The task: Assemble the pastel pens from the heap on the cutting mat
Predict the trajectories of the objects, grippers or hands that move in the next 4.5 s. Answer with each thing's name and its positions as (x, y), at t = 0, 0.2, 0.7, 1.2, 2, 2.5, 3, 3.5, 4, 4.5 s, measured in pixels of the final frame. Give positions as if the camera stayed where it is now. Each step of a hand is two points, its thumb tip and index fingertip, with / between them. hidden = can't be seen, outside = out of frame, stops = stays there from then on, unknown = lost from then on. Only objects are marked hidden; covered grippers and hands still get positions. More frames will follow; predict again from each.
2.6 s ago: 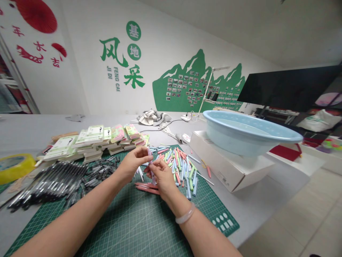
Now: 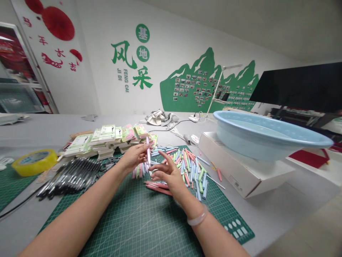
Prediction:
purple pastel pen: (149, 151) (134, 157) (135, 166) stops
green pen barrel: hidden hidden hidden hidden hidden hidden (174, 155) (176, 154) (191, 155) (192, 156)
left hand: (149, 147)/(151, 150) (140, 153)/(135, 158) (135, 162)/(133, 163) unknown
right hand: (158, 171)/(159, 156) (170, 159)/(169, 154) (186, 153)/(186, 151) (186, 154)/(186, 151) (188, 154)/(186, 153) (189, 155)/(187, 154) (174, 164)/(173, 164) (179, 158)/(176, 151) (195, 149)/(190, 152) (197, 148)/(194, 152)

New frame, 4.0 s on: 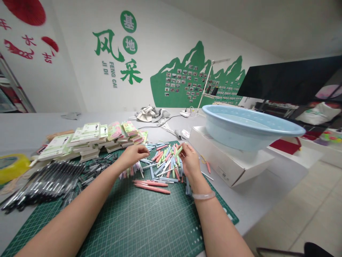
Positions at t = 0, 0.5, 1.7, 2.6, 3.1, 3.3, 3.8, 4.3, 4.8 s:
green pen barrel: (180, 151) (181, 151) (182, 151) (179, 150) (179, 152) (177, 152) (179, 150) (166, 156) (168, 155)
left hand: (152, 156)/(152, 156) (159, 169)/(163, 169) (161, 168)/(162, 169) (153, 146)/(153, 146) (165, 143)/(165, 146) (163, 137)/(163, 137) (164, 136)/(165, 134) (155, 148)/(155, 148) (155, 151)/(154, 150)
right hand: (183, 144)/(179, 147) (185, 143)/(182, 147) (186, 143)/(184, 146) (174, 147)/(175, 151) (171, 151)/(173, 153) (170, 151)/(172, 153) (171, 150)/(171, 151) (158, 160)/(158, 160) (159, 156)/(160, 155)

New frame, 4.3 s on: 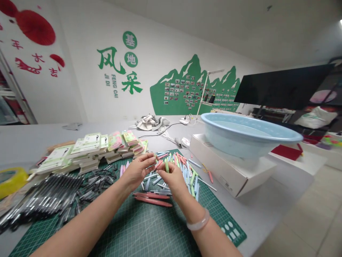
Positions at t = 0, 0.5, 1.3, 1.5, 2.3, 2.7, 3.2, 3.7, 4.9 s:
green pen barrel: (167, 166) (169, 166) (169, 166) (168, 167) (158, 166) (159, 166) (167, 166) (168, 166) (165, 168)
right hand: (159, 170)/(159, 170) (160, 167)/(161, 166) (158, 170)/(160, 169) (158, 169)/(160, 170) (156, 171)/(151, 169) (157, 170)/(154, 173) (159, 167)/(158, 169) (161, 166)/(159, 171) (160, 167)/(157, 172)

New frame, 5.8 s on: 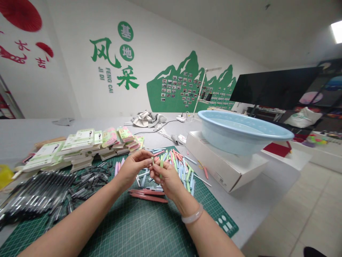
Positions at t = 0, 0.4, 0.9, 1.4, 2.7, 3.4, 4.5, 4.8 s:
green pen barrel: (161, 163) (164, 167) (164, 169) (143, 164) (167, 163) (165, 165) (153, 167) (154, 166)
left hand: (153, 160)/(153, 157) (143, 155)/(142, 153) (144, 163)/(142, 163) (136, 156)/(136, 156) (148, 156)/(147, 155) (153, 162)/(153, 156) (149, 156)/(147, 154) (152, 159)/(151, 158)
right hand: (154, 165)/(152, 169) (160, 172)/(160, 175) (162, 176)/(163, 174) (145, 169)/(144, 167) (157, 162)/(159, 162) (156, 162)/(154, 163) (151, 174)/(146, 167) (152, 173)/(147, 168)

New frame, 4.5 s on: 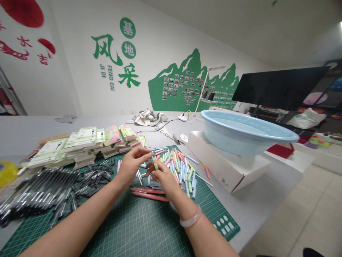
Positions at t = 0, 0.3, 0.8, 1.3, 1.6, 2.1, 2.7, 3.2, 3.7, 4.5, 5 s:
green pen barrel: (156, 166) (157, 165) (158, 164) (158, 163) (158, 164) (157, 163) (162, 164) (164, 163) (165, 163) (169, 163) (169, 161)
left hand: (152, 155)/(150, 153) (155, 159)/(154, 157) (154, 161)/(154, 159) (154, 161)/(156, 159) (155, 160)/(156, 159) (154, 160)/(155, 161) (150, 158)/(152, 156) (147, 163)/(150, 165) (139, 164)/(142, 165) (150, 165)/(152, 167) (151, 157)/(153, 154)
right hand: (154, 174)/(149, 167) (155, 173)/(149, 168) (156, 168)/(156, 164) (158, 166)/(157, 163) (157, 166)/(156, 162) (156, 167)/(156, 162) (162, 162)/(160, 158) (165, 160)/(165, 154) (168, 158)/(168, 151) (171, 157)/(172, 151) (172, 156)/(173, 149)

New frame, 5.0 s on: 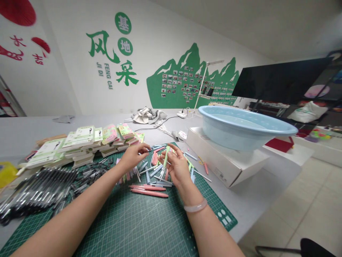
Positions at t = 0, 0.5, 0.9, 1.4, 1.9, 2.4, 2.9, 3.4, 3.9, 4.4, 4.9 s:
green pen barrel: (166, 157) (156, 163) (154, 162) (153, 165) (154, 165) (153, 167) (151, 168) (149, 166) (149, 167) (149, 168) (154, 165)
pen ink refill: (151, 150) (144, 150) (151, 144) (153, 151) (151, 150) (149, 151) (150, 152) (146, 151) (132, 150) (133, 151) (134, 152)
left hand: (149, 154)/(151, 151) (142, 140)/(142, 139) (149, 132)/(148, 133) (154, 142)/(154, 142) (151, 141)/(151, 140) (150, 142)/(150, 142) (151, 141)/(151, 140) (146, 140)/(146, 140) (128, 142)/(126, 139) (131, 145)/(130, 142) (131, 145)/(131, 141)
right hand: (169, 153)/(170, 146) (158, 159)/(157, 154) (155, 163)/(155, 158) (154, 163)/(153, 158) (153, 163)/(152, 158) (152, 164)/(150, 159) (153, 163)/(149, 159) (150, 168)/(148, 162) (149, 171)/(147, 164) (149, 171)/(148, 165) (157, 161)/(158, 153)

